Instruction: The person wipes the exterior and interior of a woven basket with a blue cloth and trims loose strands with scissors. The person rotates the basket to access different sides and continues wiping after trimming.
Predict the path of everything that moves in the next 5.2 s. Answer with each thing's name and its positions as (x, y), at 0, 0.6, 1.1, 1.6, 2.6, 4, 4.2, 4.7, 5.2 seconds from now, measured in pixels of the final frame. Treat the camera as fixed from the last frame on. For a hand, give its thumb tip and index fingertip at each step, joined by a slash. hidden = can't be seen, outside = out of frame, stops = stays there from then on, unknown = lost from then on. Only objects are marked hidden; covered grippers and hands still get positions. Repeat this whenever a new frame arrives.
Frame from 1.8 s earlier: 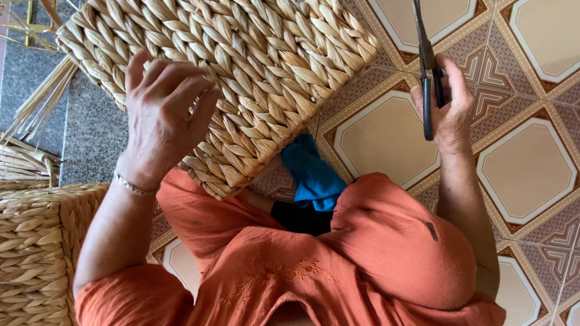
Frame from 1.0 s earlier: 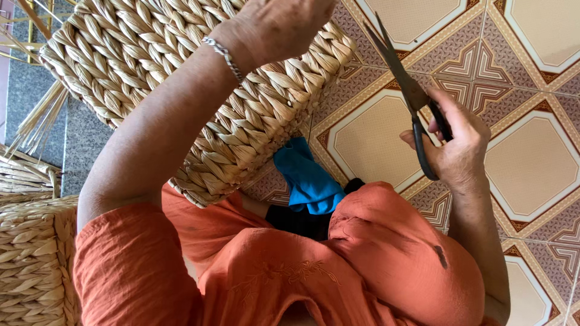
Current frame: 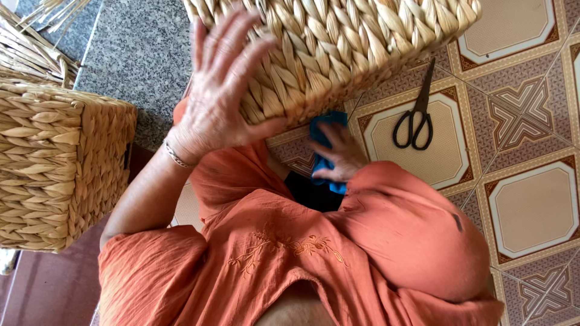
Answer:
woven rectangular basket: (326, 41) (297, 23) outside outside (245, 19) (245, 19) outside outside outside
blue cloth: (328, 149) (494, 88) (268, 24) outside (277, 12) (409, 14) outside outside outside
left hand: (282, 121)/(264, 38) (280, 125)/(211, 52) (276, 132)/(214, 78) (274, 135)/(216, 82) (184, 195)/(140, 202) (257, 80)/(221, 27) (323, 99)/outside (304, 87)/(316, 8) (308, 80)/outside
right hand: (323, 166)/(322, 139) (472, 100)/(531, 46) (271, 70)/(245, 47) outside outside (399, 49)/(384, 26) (400, 31)/(389, 2) unknown

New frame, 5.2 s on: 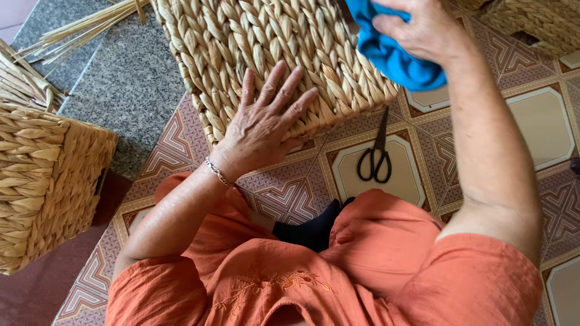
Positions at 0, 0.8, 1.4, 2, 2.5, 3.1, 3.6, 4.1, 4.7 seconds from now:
woven rectangular basket: (272, 50) (289, 71) (295, 110) (284, 141) (288, 142) (281, 142) (306, 118) (313, 136) (310, 120)
blue cloth: (394, 50) (341, 100) (294, 144) (384, 116) (300, 175) (199, 191) (273, 149) (280, 158) (272, 162)
left hand: (306, 147)/(314, 87) (307, 150)/(303, 81) (276, 174)/(232, 127) (308, 190)/(235, 161) (285, 204)/(227, 170) (206, 201)/(170, 175) (279, 158)/(261, 144) (281, 152)/(256, 133) (271, 158)/(258, 146)

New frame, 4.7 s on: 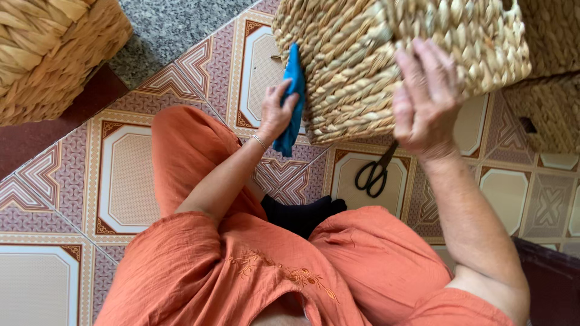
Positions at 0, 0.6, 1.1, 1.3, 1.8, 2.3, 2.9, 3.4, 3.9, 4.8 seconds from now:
woven rectangular basket: (399, 50) (376, 59) (375, 62) (380, 58) (395, 26) (401, 27) (399, 47) (397, 60) (377, 47) (347, 29)
blue cloth: (293, 100) (299, 71) (274, 74) (330, 63) (289, 52) (314, 45) (339, 111) (307, 125) (361, 132) (291, 40)
left hand: (295, 95)/(288, 77) (302, 76)/(293, 53) (262, 40)/(258, 36) (315, 18)/(313, 20) (284, 33)/(275, 23) (311, 23)/(301, 4) (335, 105)/(325, 83) (309, 115)/(296, 100) (365, 166)/(354, 115) (291, 48)/(277, 25)
right hand: (404, 84)/(401, 49) (406, 89)/(399, 53) (403, 85)/(397, 47) (395, 88)/(393, 51) (374, 97)/(374, 59) (366, 92)/(371, 57) (370, 91)/(372, 55) (391, 89)/(378, 57) unknown

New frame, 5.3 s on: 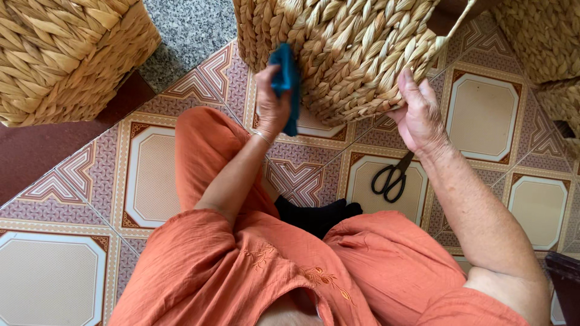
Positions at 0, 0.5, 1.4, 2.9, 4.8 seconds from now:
woven rectangular basket: (344, 45) (345, 48) (343, 52) (360, 32) outside
blue cloth: (287, 86) (327, 77) (316, 86) (336, 54) (478, 65)
left hand: (286, 83)/(274, 65) (338, 91)/(326, 73) (323, 89)/(307, 73) (333, 70)/(338, 43) (384, 10)/outside
right hand: (410, 75)/(417, 73) (411, 71)/(418, 76) (419, 71)/(421, 77) (428, 75)/(405, 87) (493, 28)/outside

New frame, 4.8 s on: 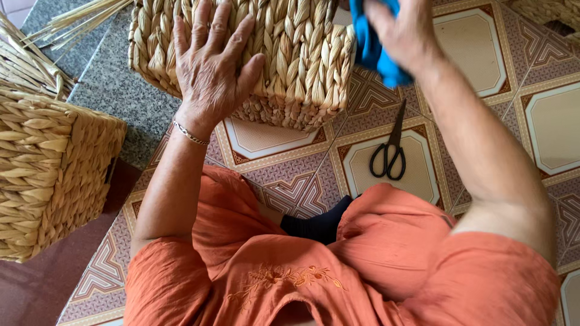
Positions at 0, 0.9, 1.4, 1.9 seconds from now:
woven rectangular basket: (254, 45) (248, 63) (261, 87) (245, 107)
blue cloth: (376, 45) (343, 151) (391, 106) (383, 144)
left hand: (259, 54)/(249, 15) (246, 105)/(235, 61) (247, 164)/(235, 131) outside
right hand: (367, 10)/outside (339, 143)/(341, 109) (400, 72)/(383, 61) (356, 126)/(355, 97)

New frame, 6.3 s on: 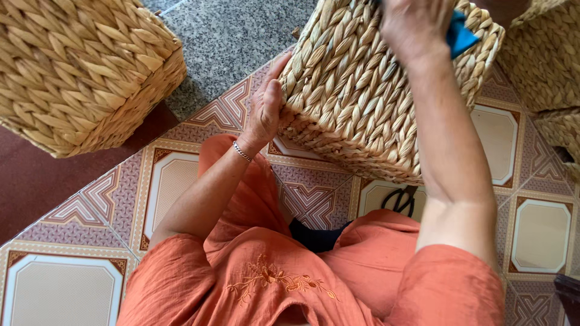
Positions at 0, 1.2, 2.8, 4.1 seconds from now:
blue cloth: (453, 34) (476, 94) hidden hidden
left hand: (274, 82)/(284, 56) (355, 65)/(347, 65) (336, 64)/(341, 5) (332, 42)/(338, 1)
right hand: (399, 15)/(383, 10) (462, 115)/(460, 97) unknown

